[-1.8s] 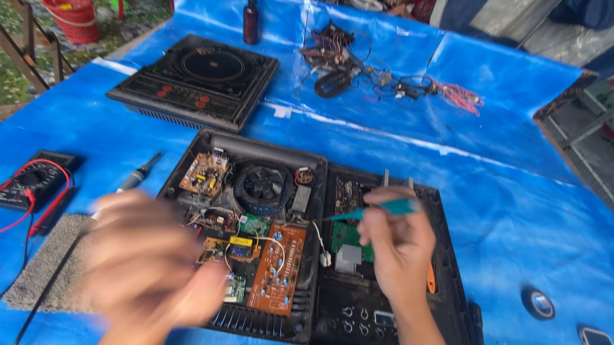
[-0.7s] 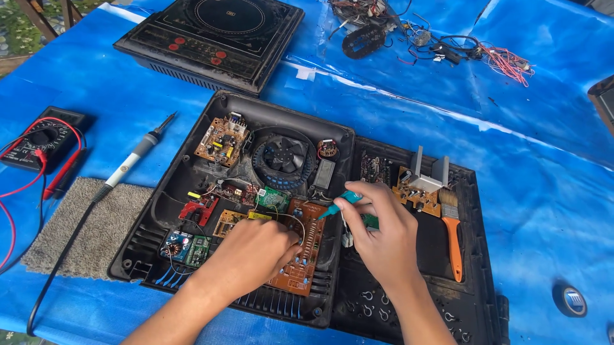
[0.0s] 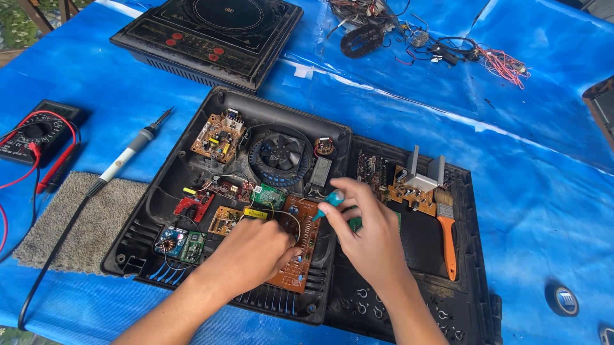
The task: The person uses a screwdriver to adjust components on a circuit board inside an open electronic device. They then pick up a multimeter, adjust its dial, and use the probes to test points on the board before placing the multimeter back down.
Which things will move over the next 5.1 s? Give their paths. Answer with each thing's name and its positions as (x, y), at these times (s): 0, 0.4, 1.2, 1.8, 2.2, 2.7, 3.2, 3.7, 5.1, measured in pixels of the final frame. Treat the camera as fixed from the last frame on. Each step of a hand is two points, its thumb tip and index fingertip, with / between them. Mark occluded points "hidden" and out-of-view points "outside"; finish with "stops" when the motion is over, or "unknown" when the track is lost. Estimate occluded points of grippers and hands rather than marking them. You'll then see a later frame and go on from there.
right hand: (323, 209)/(329, 187) (323, 211)/(330, 195) (319, 218)/(323, 202) (315, 223)/(313, 206) (322, 211)/(330, 196) (319, 212)/(327, 198) (315, 216)/(322, 204) (320, 212)/(327, 198) (319, 220)/(320, 203)

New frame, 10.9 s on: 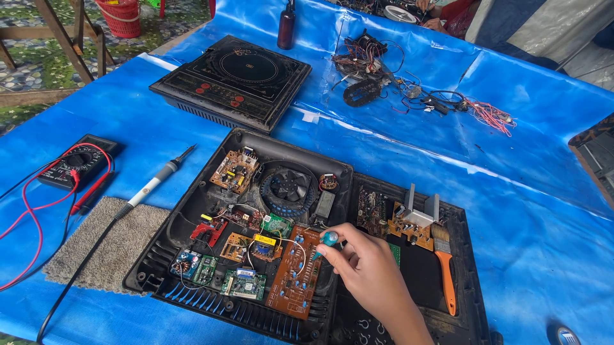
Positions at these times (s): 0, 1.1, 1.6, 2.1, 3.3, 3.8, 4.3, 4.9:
teal screwdriver: (324, 244) (323, 242) (324, 240) (326, 240) (323, 239) (328, 232) stops
right hand: (321, 249)/(323, 245) (317, 249)/(319, 244) (318, 248)/(320, 239) (317, 250)/(329, 248) (325, 244)/(318, 229) (326, 237)/(329, 226) stops

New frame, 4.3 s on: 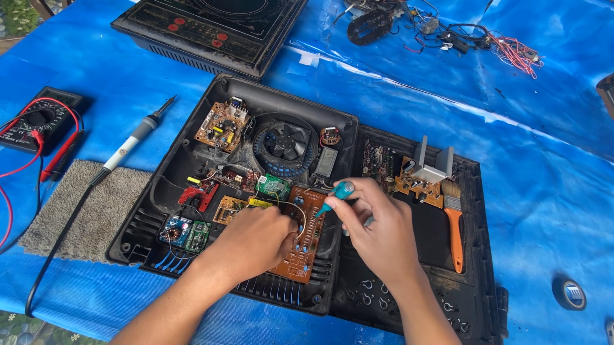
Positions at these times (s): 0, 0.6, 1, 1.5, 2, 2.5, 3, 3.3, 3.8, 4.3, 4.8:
teal screwdriver: (334, 199) (332, 199) (329, 203) (332, 198) (331, 199) (331, 199) (328, 207) (323, 212) (319, 216) (325, 208) (329, 206)
right hand: (335, 203)/(333, 192) (332, 202)/(333, 194) (325, 209)/(330, 201) (331, 204)/(333, 197) (330, 203)/(338, 200) (330, 205)/(330, 198) (322, 213)/(330, 209) (319, 217)/(326, 214) (316, 225)/(327, 219) (321, 214)/(328, 211) (326, 212)/(331, 208)

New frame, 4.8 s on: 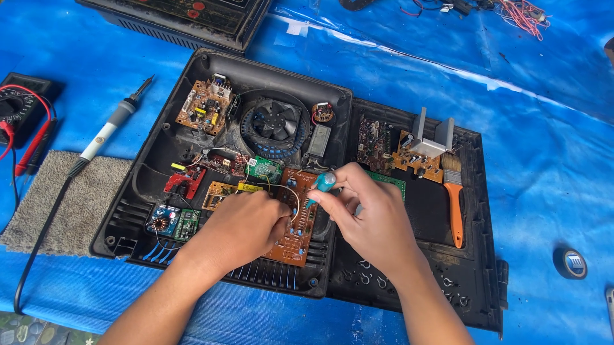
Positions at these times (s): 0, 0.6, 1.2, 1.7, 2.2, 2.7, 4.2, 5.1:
teal screwdriver: (320, 189) (317, 189) (320, 187) (323, 184) (321, 185) (321, 184) (336, 253) (333, 258)
left hand: (279, 219)/(275, 227) (280, 220)/(275, 227) (278, 221)/(275, 227) (279, 221)/(275, 227) (280, 220)/(275, 227) (279, 221)/(274, 226) (266, 222)/(269, 233) (274, 223)/(295, 225)
right hand: (317, 195)/(322, 191) (313, 195)/(324, 191) (318, 193)/(319, 187) (321, 192)/(312, 178) (318, 191)/(319, 183) (321, 191)/(319, 182) (320, 230)/(319, 203) (315, 235)/(313, 205)

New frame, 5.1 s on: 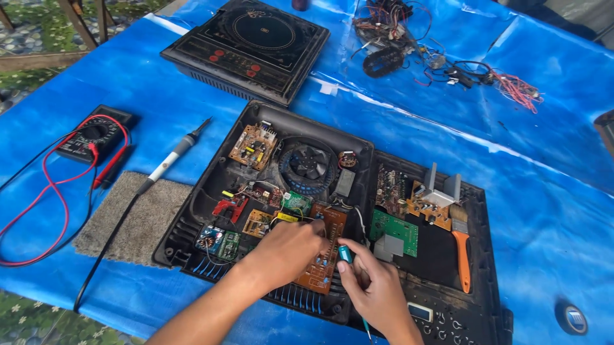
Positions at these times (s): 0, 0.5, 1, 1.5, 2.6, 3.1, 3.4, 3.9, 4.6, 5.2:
teal screwdriver: (355, 287) (354, 289) (356, 289) (355, 287) (356, 288) (448, 273) (464, 258) (447, 259) (403, 259) (399, 281)
left hand: (304, 251)/(321, 255) (288, 250)/(315, 256) (290, 249)/(309, 259) (288, 255)/(315, 255) (299, 249)/(325, 244) (293, 250)/(311, 251) (293, 250)/(306, 251) (297, 250)/(307, 247) (316, 224)/(310, 230) (268, 187)/(252, 196)
right hand: (340, 265)/(338, 239) (340, 265)/(336, 241) (341, 265)/(337, 240) (341, 264)/(336, 240) (342, 266)/(339, 240) (466, 258)/(477, 241) (485, 263)/(510, 257) (463, 260)/(490, 252) (402, 264)/(403, 244) (416, 260)/(409, 234)

